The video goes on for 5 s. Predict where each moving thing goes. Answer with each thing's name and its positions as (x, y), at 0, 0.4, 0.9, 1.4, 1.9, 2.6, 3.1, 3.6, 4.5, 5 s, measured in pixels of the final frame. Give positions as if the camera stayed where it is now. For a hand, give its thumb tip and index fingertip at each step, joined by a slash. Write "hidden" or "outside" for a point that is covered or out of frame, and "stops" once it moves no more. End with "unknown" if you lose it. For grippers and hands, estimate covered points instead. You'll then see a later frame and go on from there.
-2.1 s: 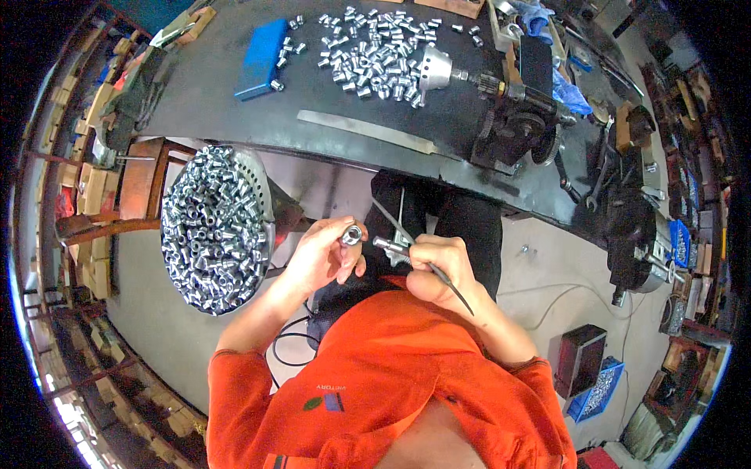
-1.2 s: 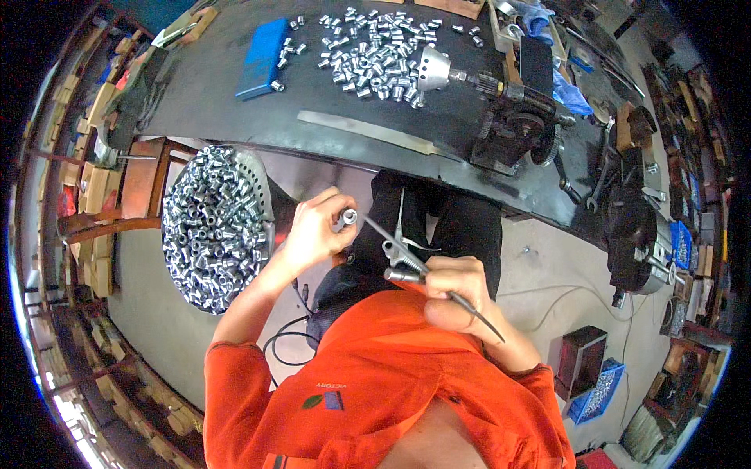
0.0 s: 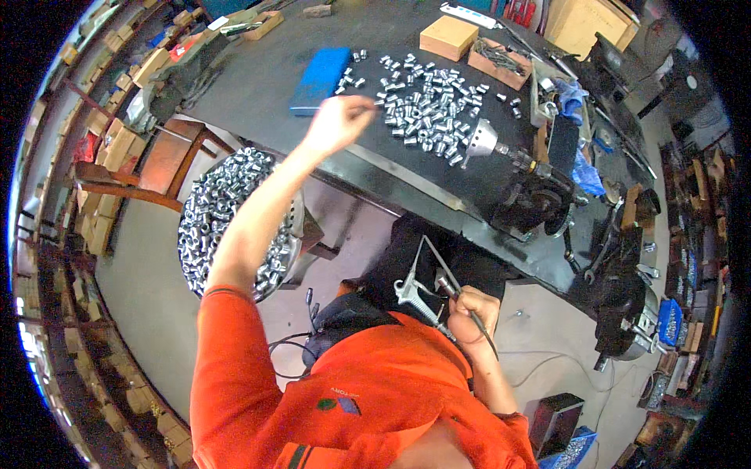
thin metal hand file: (462, 297) (449, 297) (449, 298) (443, 298) (432, 300) (436, 300) (435, 313) (433, 300) (451, 297) (450, 296)
cylindrical metal plug gauge: (449, 290) (431, 288) (430, 291) (422, 289) (408, 287) (413, 286) (410, 306) (407, 287) (435, 290) (435, 289)
small chrome socket: hidden hidden hidden (309, 200) (380, 270) (391, 268) (372, 252) (396, 244) hidden hidden
left hand: (372, 115)/(373, 107) (245, 179)/(247, 166) (252, 181)/(248, 176) (306, 193)/(313, 193) (380, 254)/(383, 272) (396, 281)/(401, 271) (373, 257)/(377, 244) (394, 251)/(401, 237) (236, 147)/(237, 150) (247, 144)/(236, 147)
right hand: (452, 310)/(464, 314) (440, 310)/(452, 311) (439, 311)/(451, 313) (437, 312)/(451, 313) (419, 319)/(434, 314) (423, 314)/(436, 311) (421, 335)/(443, 329) (417, 312)/(433, 310) (444, 309)/(454, 313) (443, 301)/(458, 310)

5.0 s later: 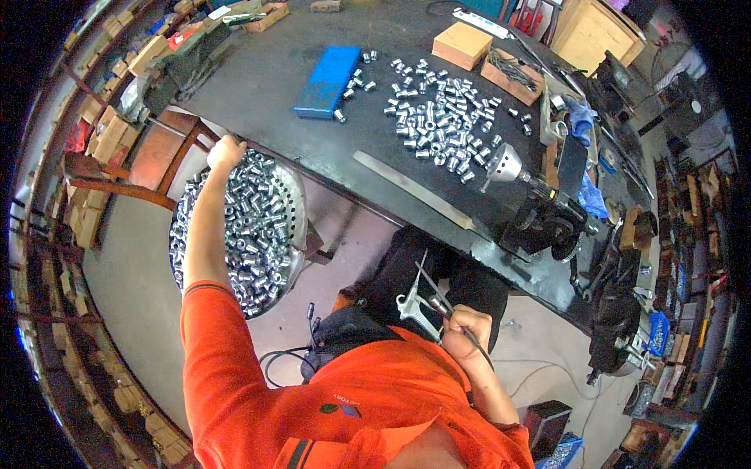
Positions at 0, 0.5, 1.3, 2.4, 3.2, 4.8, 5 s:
thin metal hand file: (456, 315) (457, 315) (444, 319) (443, 337) (471, 315) (451, 320) (451, 323)
cylindrical metal plug gauge: (441, 307) (442, 308) (420, 305) (413, 329) (455, 309) (431, 312) (426, 314)
small chrome socket: hidden (199, 143) (403, 293) (382, 274) (420, 110) hidden hidden
small chrome socket: hidden hidden hidden hidden hidden (340, 247) (390, 299)
left hand: (245, 143)/(233, 145) (228, 151)/(225, 155) (403, 283)/(404, 291) (380, 281)/(387, 266) (426, 120)/(421, 101) (339, 232)/(335, 234) (385, 284)/(392, 283)
right hand: (449, 320)/(464, 330) (450, 327)/(460, 331) (428, 336)/(442, 332) (427, 360)/(448, 351) (463, 322)/(473, 332) (443, 335)/(460, 337) (435, 343)/(454, 339)

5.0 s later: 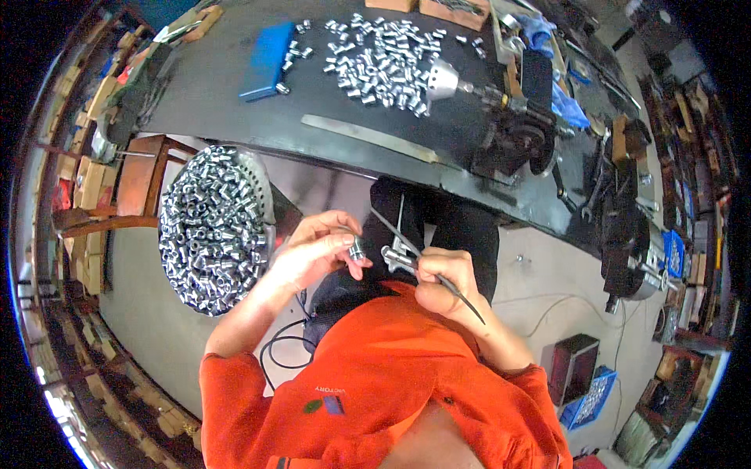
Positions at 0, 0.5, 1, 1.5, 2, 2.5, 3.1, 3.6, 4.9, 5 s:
thin metal hand file: (431, 265) (420, 265) (418, 266) (425, 285) (419, 276) (451, 260) (441, 258) (446, 263) (413, 268) (413, 268)
cylindrical metal plug gauge: (401, 259) (392, 257) (393, 256) (397, 287) (382, 268) (426, 254) (422, 253) (424, 257) (384, 261) (386, 262)
small chrome socket: (357, 250) (365, 245) (374, 246) (348, 226) (357, 232) (387, 102) hidden hidden hidden hidden
left hand: (346, 235)/(357, 233) (356, 235)/(368, 240) (377, 258)/(381, 242) (348, 232)/(351, 216) (360, 239)/(362, 222) (385, 112)/(383, 95) (223, 150)/(220, 148) (235, 158)/(233, 157) (364, 248)/(368, 247) (370, 255)/(372, 249)
right hand: (418, 289)/(438, 281) (409, 287)/(425, 280) (404, 289)/(417, 279) (415, 318)/(439, 303) (402, 292)/(422, 284) (440, 270)/(461, 278) (435, 274)/(447, 276) (437, 279)/(451, 281) (402, 292)/(415, 282) (400, 291)/(413, 283)

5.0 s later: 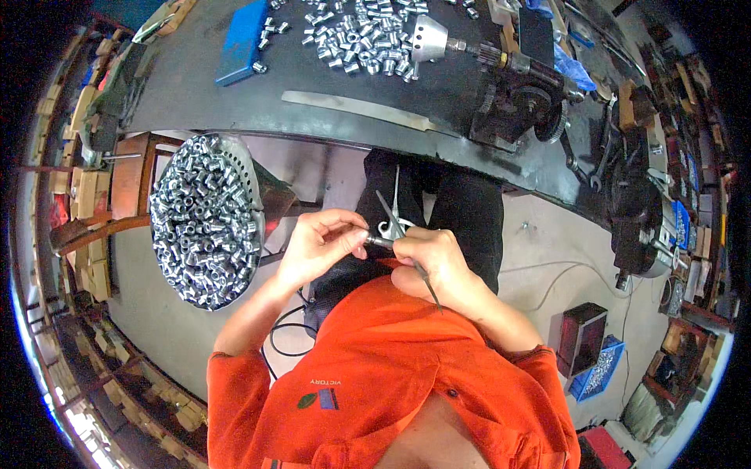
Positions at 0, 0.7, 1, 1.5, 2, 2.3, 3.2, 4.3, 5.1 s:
thin metal hand file: (411, 247) (418, 278) (419, 272) (433, 242) (448, 243) (432, 244) (418, 245) (424, 270) (438, 243)
cylindrical metal plug gauge: (381, 243) (387, 282) (380, 269) (406, 239) (426, 238) (406, 240) (385, 237) (392, 274) (407, 233)
small chrome socket: (360, 237) (335, 209) (342, 212) (367, 168) hidden hidden hidden hidden hidden
small chrome socket: hidden hidden hidden hidden hidden (204, 141) (337, 218) (338, 200) (371, 98)
left hand: (363, 237)/(365, 230) (336, 213)/(337, 199) (344, 221)/(344, 204) (367, 174)/(370, 155) (294, 65)/(291, 56) (208, 142)/(204, 143) (337, 231)/(338, 211) (339, 206)/(342, 188) (369, 104)/(370, 85)
right hand: (399, 273)/(412, 264) (412, 317)/(437, 298) (406, 301)/(429, 285) (420, 266)/(440, 265) (442, 255)/(459, 263) (426, 262)/(443, 265) (409, 269)/(426, 260) (419, 303)/(441, 290) (419, 267)/(438, 263)

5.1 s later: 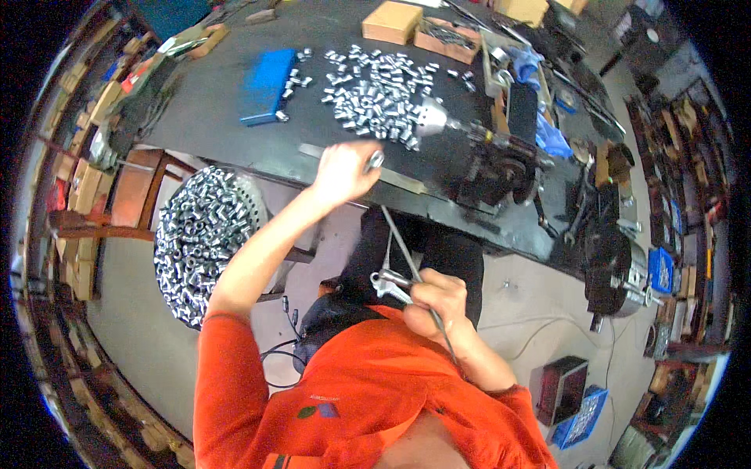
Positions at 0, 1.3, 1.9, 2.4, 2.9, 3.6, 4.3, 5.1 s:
thin metal hand file: (424, 288) (421, 287) (409, 292) (404, 292) (421, 298) (404, 296) (432, 285) (427, 291)
cylindrical metal plug gauge: (398, 279) (400, 281) (381, 284) (382, 283) (397, 290) (371, 280) (413, 280) (407, 286)
small chrome socket: hidden hidden (339, 268) (362, 274) (341, 250) (367, 251) hidden hidden
left hand: (373, 166)/(375, 149) (231, 182)/(225, 178) (334, 250)/(345, 266) (363, 278)/(367, 269) (347, 255)/(350, 242) (363, 255)/(369, 238) (249, 159)/(252, 150) (228, 214)/(230, 203)
right hand: (406, 309)/(423, 305) (416, 301)/(427, 305) (398, 311)/(414, 306) (391, 313)/(401, 304) (410, 322)/(428, 315) (393, 305)/(407, 301) (426, 296)/(437, 301) (423, 304)/(434, 306)

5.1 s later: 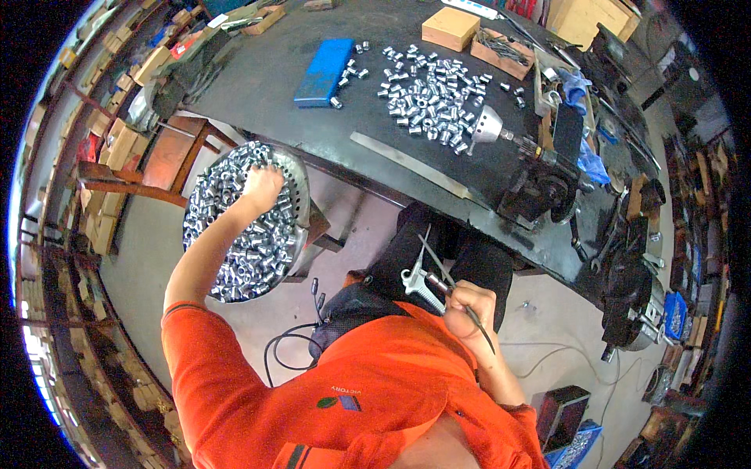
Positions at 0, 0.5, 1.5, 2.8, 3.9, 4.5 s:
thin metal hand file: (459, 293) (447, 292) (452, 291) (445, 293) (447, 296) (440, 291)
cylindrical metal plug gauge: (440, 285) (422, 283) (428, 278) (422, 288) (427, 291) (412, 279)
small chrome socket: hidden (333, 208) (382, 250) (420, 85) hidden hidden
left hand: (269, 189)/(273, 179) (327, 201)/(336, 198) (388, 261)/(393, 248) (426, 98)/(419, 85) (270, 172)/(265, 166) (367, 252)/(372, 237)
right hand: (452, 306)/(463, 309) (435, 311)/(452, 310) (434, 311)/(454, 306) (434, 315)/(448, 314) (436, 314)/(453, 315) (424, 309)/(441, 305)

